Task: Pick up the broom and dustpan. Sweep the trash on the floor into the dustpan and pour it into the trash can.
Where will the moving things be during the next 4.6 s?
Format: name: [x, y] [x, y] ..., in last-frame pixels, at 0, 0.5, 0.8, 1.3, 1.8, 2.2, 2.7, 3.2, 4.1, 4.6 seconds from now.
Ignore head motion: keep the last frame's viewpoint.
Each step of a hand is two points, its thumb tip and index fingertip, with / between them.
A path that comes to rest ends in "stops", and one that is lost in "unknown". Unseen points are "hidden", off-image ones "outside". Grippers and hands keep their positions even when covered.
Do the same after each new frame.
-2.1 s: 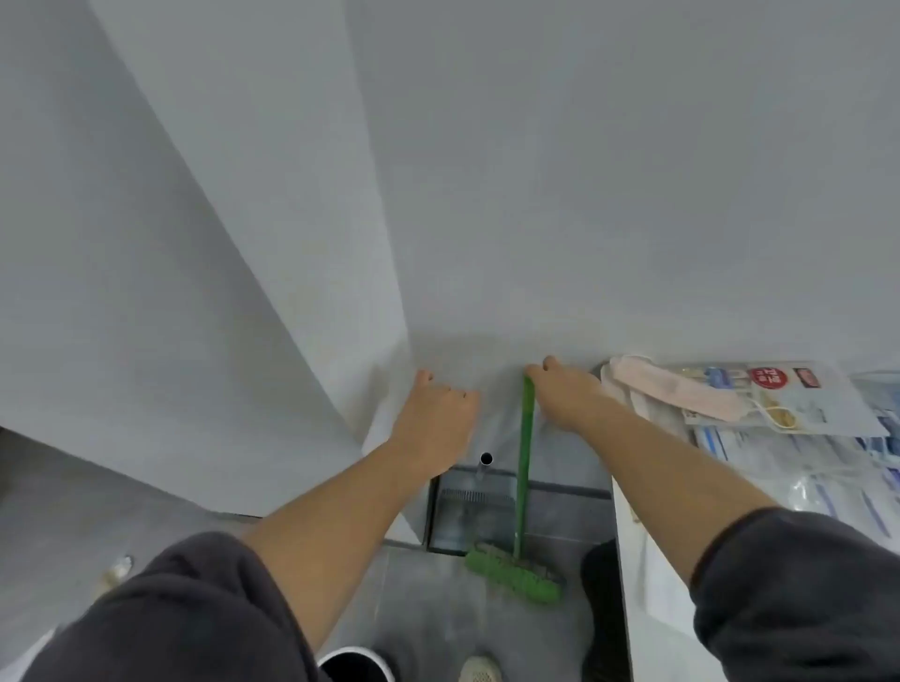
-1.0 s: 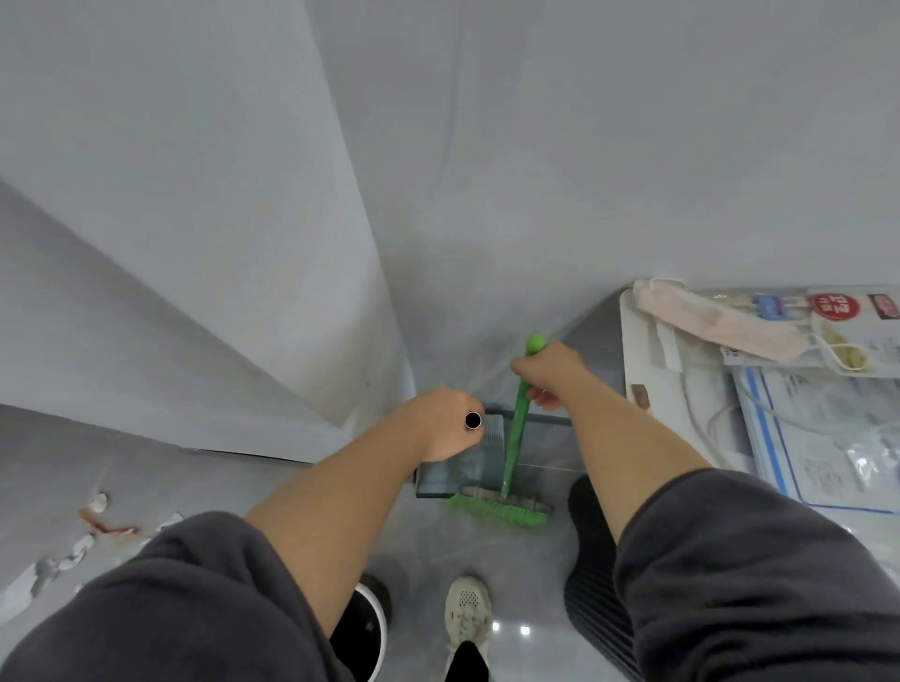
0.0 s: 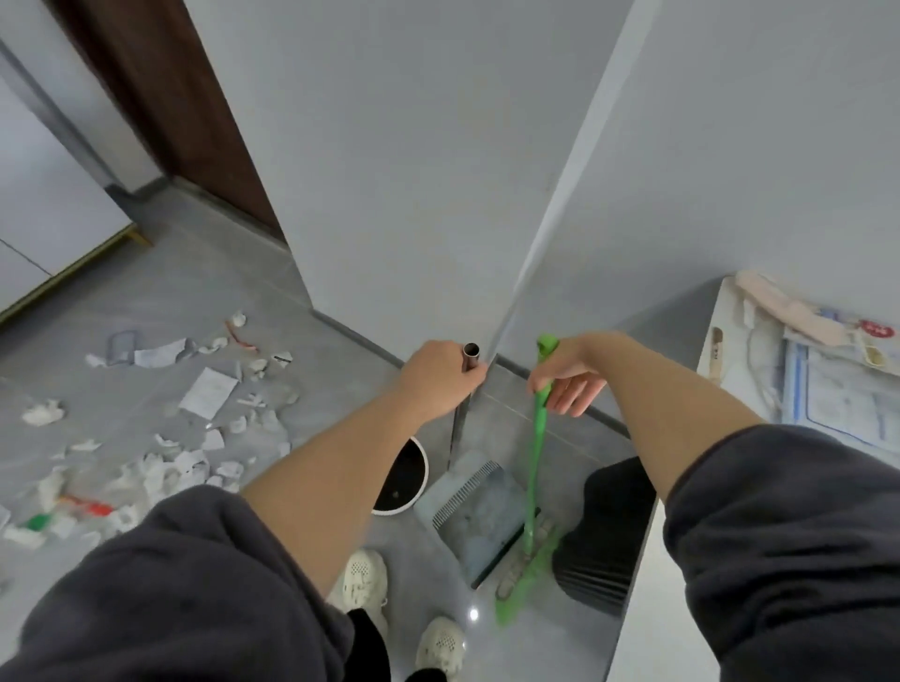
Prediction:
green broom: [533, 492] [427, 464] [255, 437] [163, 394] [197, 396] [213, 409] [178, 442] [73, 497] [136, 370] [101, 435]
grey long-handled dustpan: [474, 513] [373, 475] [178, 481] outside [108, 486] [138, 488] [60, 506] [41, 524] [43, 465] [49, 470]
left hand: [477, 364]/[455, 387] [331, 247]/[311, 292] [92, 215]/[81, 276] outside [67, 424]/[54, 454] [90, 477]/[80, 495] [9, 498]/outside [12, 502]/outside outside outside
right hand: [538, 392]/[534, 392] [422, 339]/[433, 340] [275, 302]/[299, 299] [168, 367]/[182, 369] [218, 428]/[211, 441] [230, 443]/[222, 450] [203, 475]/[221, 478] [113, 509]/[99, 509] [173, 399]/[195, 399] [143, 450]/[159, 453]

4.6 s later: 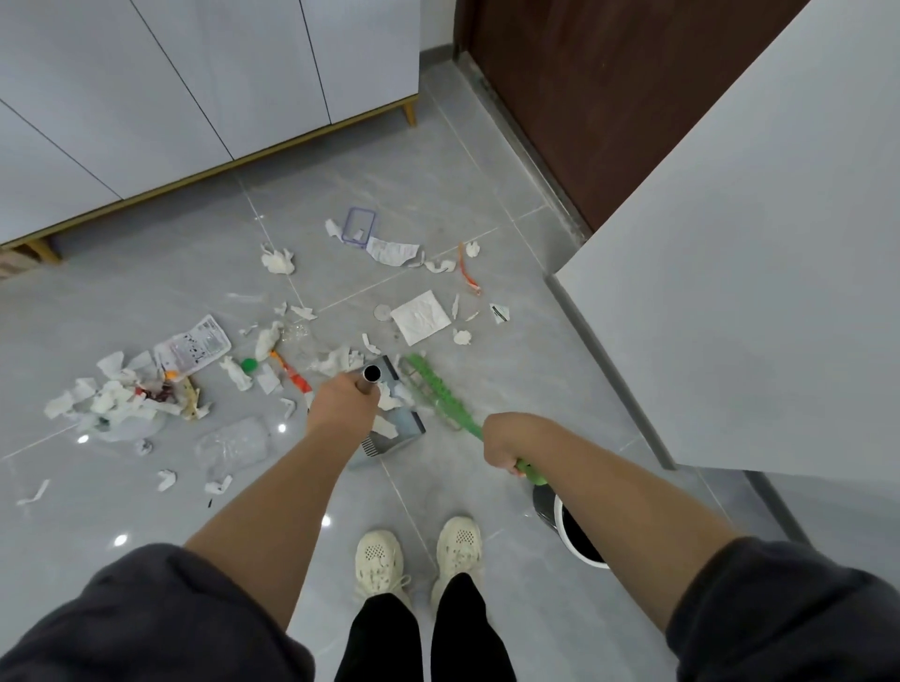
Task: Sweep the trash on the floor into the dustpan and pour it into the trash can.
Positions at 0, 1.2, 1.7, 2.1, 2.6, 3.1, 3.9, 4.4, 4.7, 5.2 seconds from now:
green broom: [461, 416] [471, 383] [424, 431] [449, 420] [421, 437] [394, 461] [473, 413] [490, 264] [489, 215] [466, 290]
grey long-handled dustpan: [390, 419] [360, 403] [351, 420] [345, 433] [330, 441] [313, 451] [329, 395] [345, 343] [374, 278] [342, 324]
orange peel strip: [464, 270] [464, 270] [464, 270] [464, 270] [464, 270] [464, 270] [464, 270] [464, 270] [464, 270] [466, 339]
left hand: [362, 378]/[363, 405] [332, 345]/[331, 362] [329, 368]/[330, 390] [317, 370]/[320, 395] [316, 371]/[315, 393] [307, 371]/[305, 392] [254, 359]/[263, 381] [289, 283]/[296, 308] [322, 233]/[322, 249] [303, 266]/[308, 288]
right hand: [507, 464]/[512, 468] [497, 422]/[499, 420] [497, 460]/[494, 462] [540, 440]/[507, 426] [480, 481]/[479, 489] [463, 490]/[461, 491] [569, 470]/[538, 434] [528, 309]/[532, 323] [530, 264]/[532, 274] [545, 295]/[538, 296]

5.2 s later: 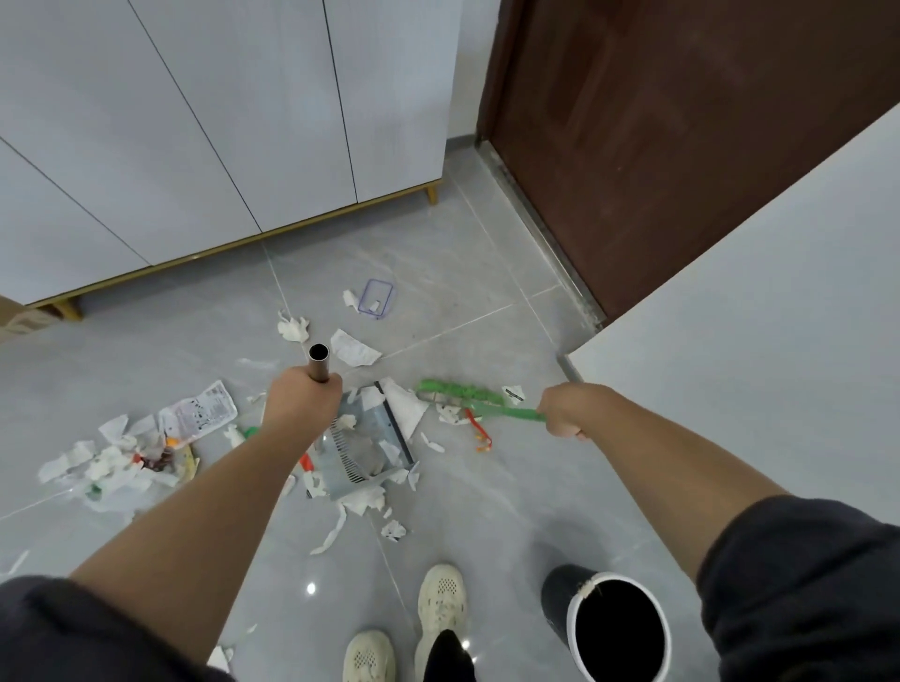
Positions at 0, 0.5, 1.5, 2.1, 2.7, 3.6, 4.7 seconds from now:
green broom: [488, 404] [541, 405] [462, 446] [484, 418] [451, 443] [452, 435] [364, 484]
grey long-handled dustpan: [360, 442] [343, 458] [371, 457] [341, 465] [328, 469] [282, 479] [286, 486]
orange peel strip: [480, 430] [473, 446] [404, 457] [381, 455] [353, 464] [306, 478] hidden
square white paper sheet: [405, 406] [405, 406] [405, 406] [405, 406] [405, 406] [405, 406] [301, 465]
small black-and-white wrapper scrap: [513, 394] [513, 395] [428, 407] [452, 359] stops
left hand: [326, 380]/[329, 402] [324, 390]/[324, 413] [343, 407]/[346, 427] [315, 410]/[320, 428] [302, 414]/[305, 432] [256, 407]/[259, 432] [249, 433]/[259, 448]
right hand: [571, 419]/[562, 414] [607, 456]/[607, 459] [525, 471]/[512, 464] [546, 453]/[536, 455] [543, 469]/[515, 462] [510, 471]/[494, 472] [435, 504]/[424, 500]

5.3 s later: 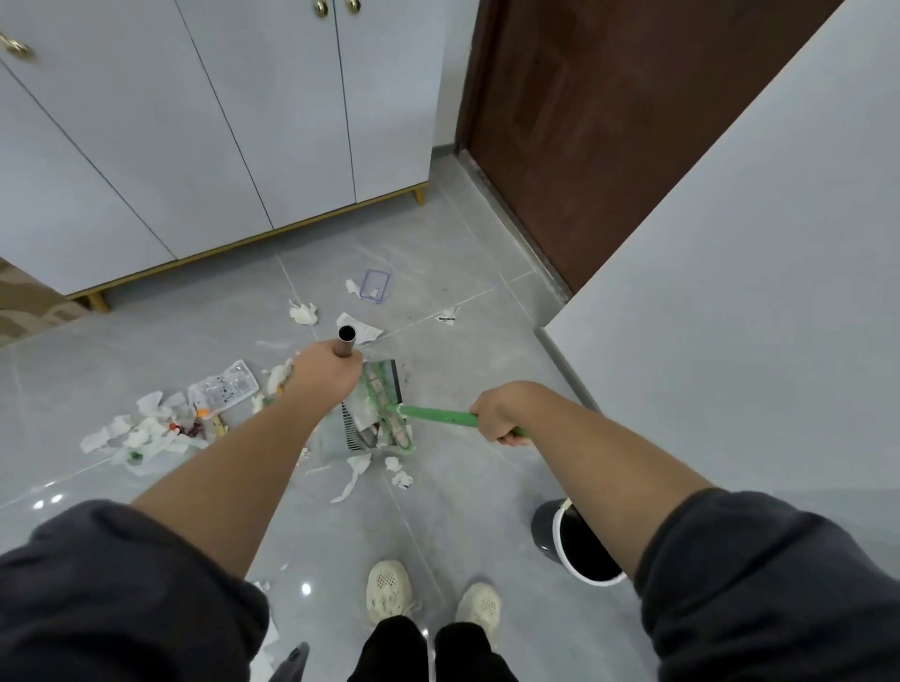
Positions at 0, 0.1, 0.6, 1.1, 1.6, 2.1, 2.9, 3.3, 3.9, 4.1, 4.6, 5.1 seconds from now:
green broom: [426, 413] [439, 430] [603, 544] outside outside outside outside outside outside outside outside outside
grey long-handled dustpan: [363, 412] [375, 418] [521, 517] outside outside outside [848, 637] [804, 558] [802, 565] [811, 570] [811, 564] [779, 568]
orange peel strip: hidden hidden hidden hidden hidden hidden [772, 582] [732, 513] [718, 529] [724, 536] hidden hidden
square white paper sheet: [361, 405] [375, 411] [510, 496] outside outside outside hidden hidden hidden hidden hidden hidden
left hand: [346, 354]/[353, 376] [364, 358]/[369, 379] [499, 443]/[497, 461] [747, 590]/[744, 604] [860, 659]/[848, 680] outside outside [758, 642]/[751, 632] [740, 645]/[733, 630] [745, 647]/[736, 631] [729, 654]/[724, 636] [711, 664]/[706, 641]
right hand: [496, 425]/[490, 432] [501, 452]/[493, 459] [661, 567]/[662, 582] outside outside outside outside outside outside outside outside outside

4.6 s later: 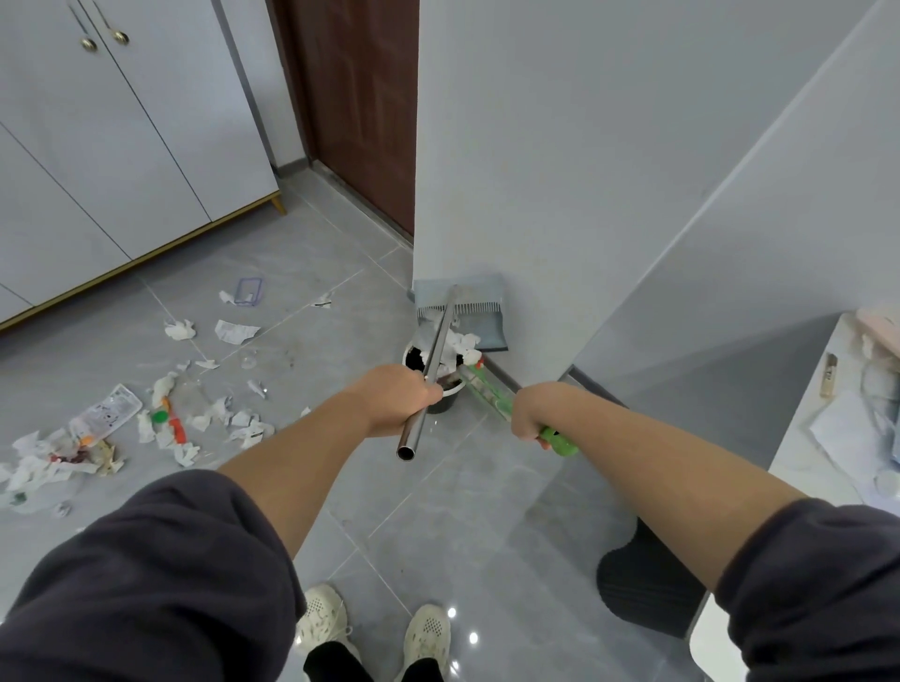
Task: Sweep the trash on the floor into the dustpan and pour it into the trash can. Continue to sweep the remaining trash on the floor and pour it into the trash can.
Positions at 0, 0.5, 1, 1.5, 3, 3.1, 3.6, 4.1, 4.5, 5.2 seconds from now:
green broom: [502, 402] [499, 403] [510, 394] [499, 385] [324, 413] [326, 406] [320, 378] [296, 313] [268, 263] [219, 195]
grey long-handled dustpan: [458, 316] [439, 327] [436, 329] [382, 301] [279, 401] [274, 400] [258, 389] [240, 353] [189, 293] [163, 236]
left hand: [414, 399]/[419, 394] [400, 409]/[407, 402] [399, 418]/[402, 410] [345, 338]/[352, 339] [249, 377]/[248, 391] [242, 377]/[242, 394] [223, 381]/[229, 392] [192, 340]/[201, 351] [151, 280]/[150, 290] [117, 219]/[127, 237]
right hand: [537, 424]/[540, 425] [537, 436]/[536, 427] [534, 430]/[537, 424] [549, 408]/[546, 423] [359, 427]/[353, 434] [361, 416]/[353, 422] [353, 393]/[345, 402] [340, 324]/[337, 325] [310, 280]/[309, 286] [252, 197]/[258, 212]

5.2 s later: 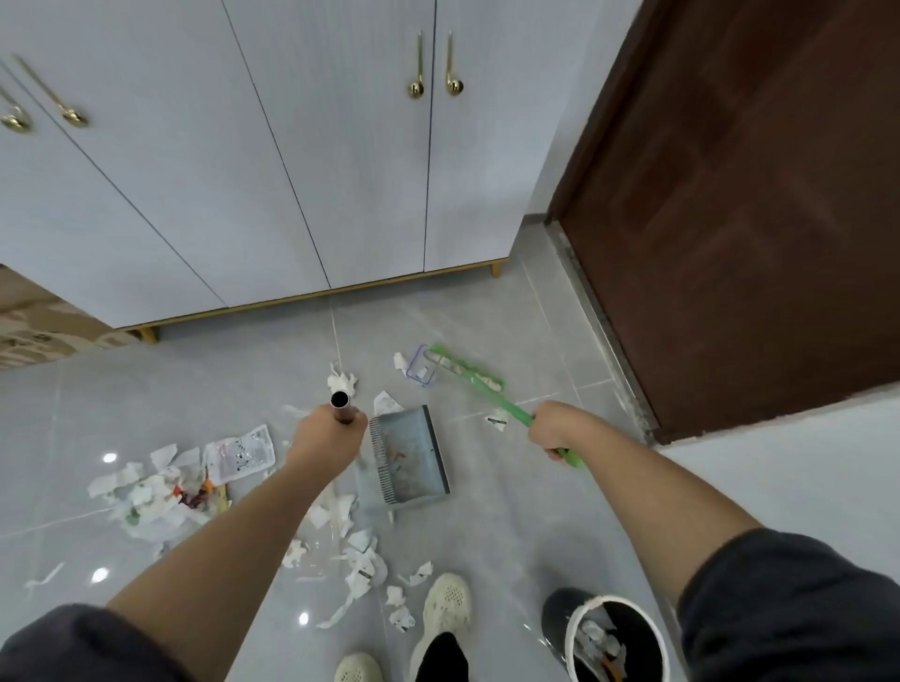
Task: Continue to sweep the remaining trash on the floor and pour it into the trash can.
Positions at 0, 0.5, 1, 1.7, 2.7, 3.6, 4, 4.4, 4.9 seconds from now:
green broom: [494, 397] [461, 311] [431, 337] [518, 348] [533, 392] [486, 416] [452, 403] [486, 401] [438, 385]
grey long-handled dustpan: [402, 457] [385, 380] [353, 377] [378, 401] [412, 377] [409, 389] [396, 390] [392, 403] [326, 396]
clear blue-rimmed plastic lid: [422, 366] [422, 366] [416, 358] [472, 396] [493, 385] [455, 403] [424, 404] [391, 406] [326, 403]
small black-and-white wrapper scrap: [496, 419] [496, 419] [496, 419] [496, 419] [513, 433] hidden hidden hidden hidden
left hand: [357, 415]/[356, 434] [353, 336]/[353, 353] [319, 324]/[320, 340] [357, 337]/[355, 359] [406, 323]/[405, 337] [405, 349]/[407, 363] [381, 350]/[384, 366] [357, 355]/[365, 372] [273, 346]/[279, 361]
right hand: [544, 435]/[537, 448] [496, 357]/[491, 354] [487, 355]/[485, 357] [590, 355]/[568, 361] [585, 406]/[576, 412] [511, 462]/[504, 464] [494, 426]/[481, 416] [526, 430]/[519, 427] [476, 414]/[473, 424]

